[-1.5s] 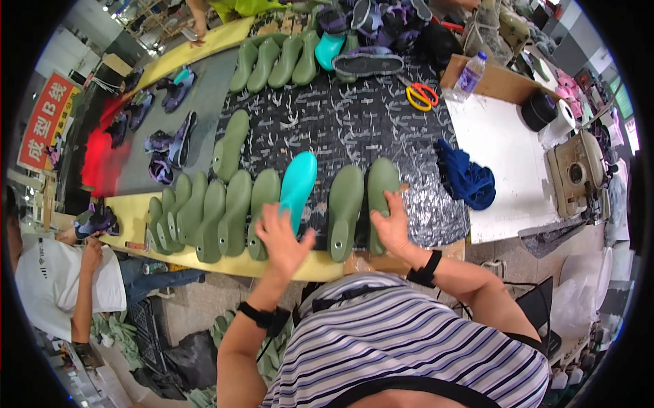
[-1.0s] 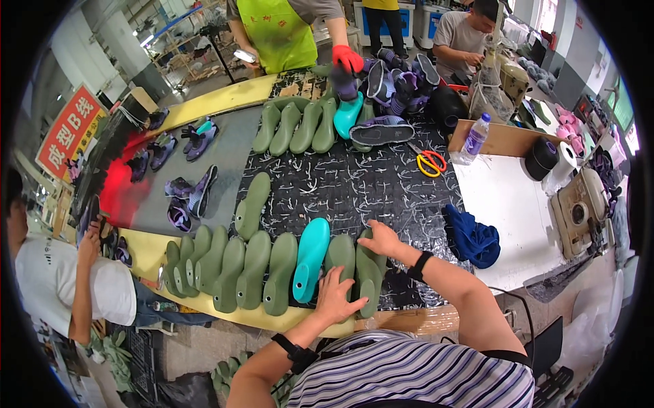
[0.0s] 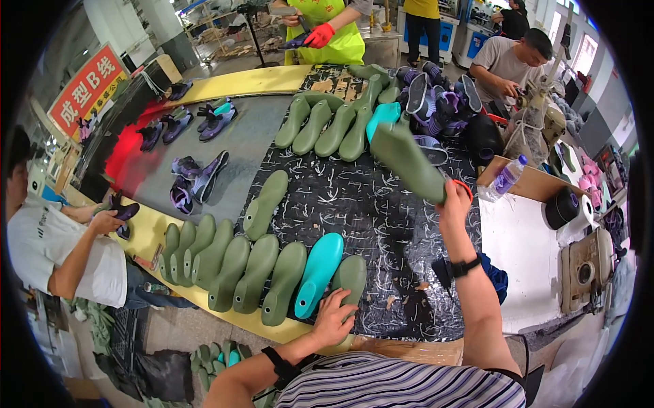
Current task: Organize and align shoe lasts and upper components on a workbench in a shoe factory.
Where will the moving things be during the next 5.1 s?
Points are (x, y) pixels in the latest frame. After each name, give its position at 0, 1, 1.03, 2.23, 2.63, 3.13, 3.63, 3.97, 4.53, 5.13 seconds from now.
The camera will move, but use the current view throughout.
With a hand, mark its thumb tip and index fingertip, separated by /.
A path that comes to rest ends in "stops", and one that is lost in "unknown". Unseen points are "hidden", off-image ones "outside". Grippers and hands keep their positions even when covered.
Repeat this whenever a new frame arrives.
green shoe last: (347, 286) (349, 286) (348, 288) (343, 298) stops
left hand: (352, 318)/(355, 308) (346, 322)/(339, 301) (345, 326)/(335, 304) (167, 165)/(170, 159) (206, 219)/(204, 215) (189, 204)/(189, 207) (292, 332)/(280, 332) (310, 347)/(293, 352) stops
right hand: (448, 178)/(443, 181) (401, 318)/(400, 296) (402, 319)/(400, 297) (393, 314)/(392, 294) (391, 314)/(389, 295) (392, 310)/(388, 294) (394, 312)/(390, 295) stops

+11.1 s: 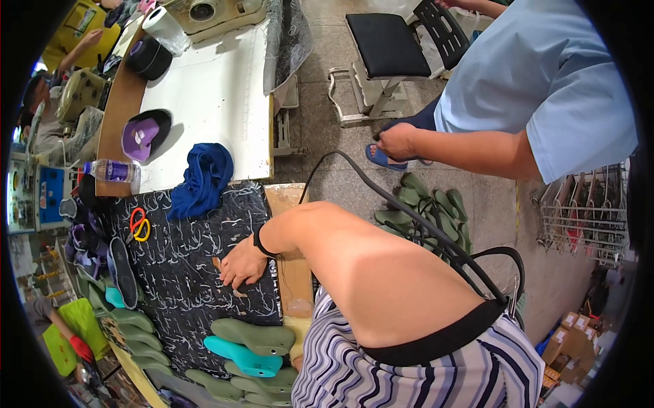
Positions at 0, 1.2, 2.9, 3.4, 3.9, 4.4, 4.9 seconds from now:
green shoe last: hidden hidden (405, 268) (405, 268) (398, 280) (398, 278) (423, 311)
green shoe last: hidden hidden (397, 299) (397, 299) (409, 308) (388, 308) (375, 342)
left hand: (310, 358)/(309, 368) (320, 337)/(326, 347) (425, 278)/(425, 276) (426, 295)/(426, 295) (389, 291)/(386, 295) (390, 291)/(388, 295) (420, 336)/(419, 327)
right hand: (249, 284)/(235, 289) (252, 275)/(237, 282) (211, 336)/(204, 336) (385, 343)/(383, 341) (403, 308)/(402, 312) (382, 312)/(377, 314) (374, 345)/(365, 340)

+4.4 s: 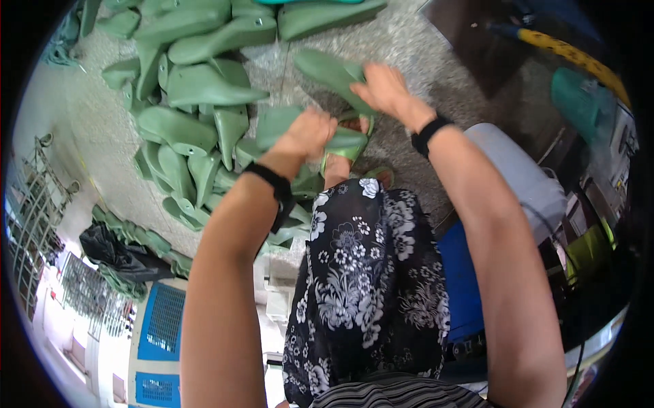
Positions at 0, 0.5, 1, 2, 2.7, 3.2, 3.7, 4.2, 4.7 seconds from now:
green shoe last: (560, 365) (560, 365) (560, 365) (560, 365) (560, 365) (560, 365) (560, 365) (566, 359) (573, 368)
green shoe last: (289, 126) (253, 230) outside (471, 400) outside stops
green shoe last: (332, 75) (499, 223) hidden outside outside outside stops
left hand: (322, 145)/(328, 128) (270, 238)/(267, 203) unknown
right hand: (358, 87)/(371, 79) (483, 235)/(481, 212) outside (451, 392)/(453, 385) (461, 381)/(467, 378) stops

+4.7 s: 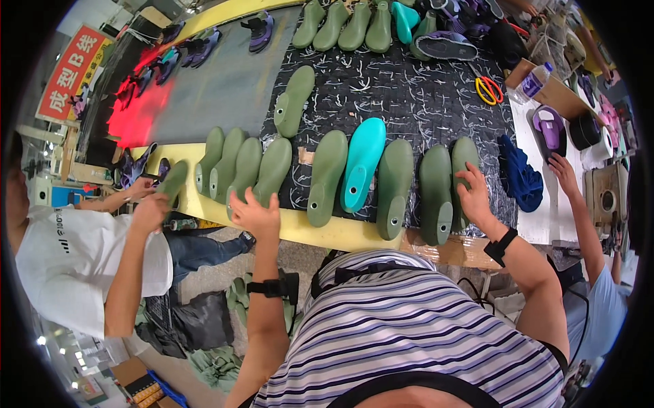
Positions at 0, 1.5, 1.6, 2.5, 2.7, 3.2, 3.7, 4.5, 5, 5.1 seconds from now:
green shoe last: (394, 188) (402, 174) (399, 173) (360, 164) stops
left hand: (277, 196)/(251, 190) (398, 226)/(398, 193) (403, 226)/(406, 194) (361, 204)/(361, 193) (361, 203)/(362, 190) (370, 196)/(369, 184) stops
right hand: (462, 186)/(460, 176) (458, 184)/(456, 175) (459, 182)/(456, 173) (422, 186)/(419, 177) (415, 186)/(415, 176) (414, 178)/(411, 168) stops

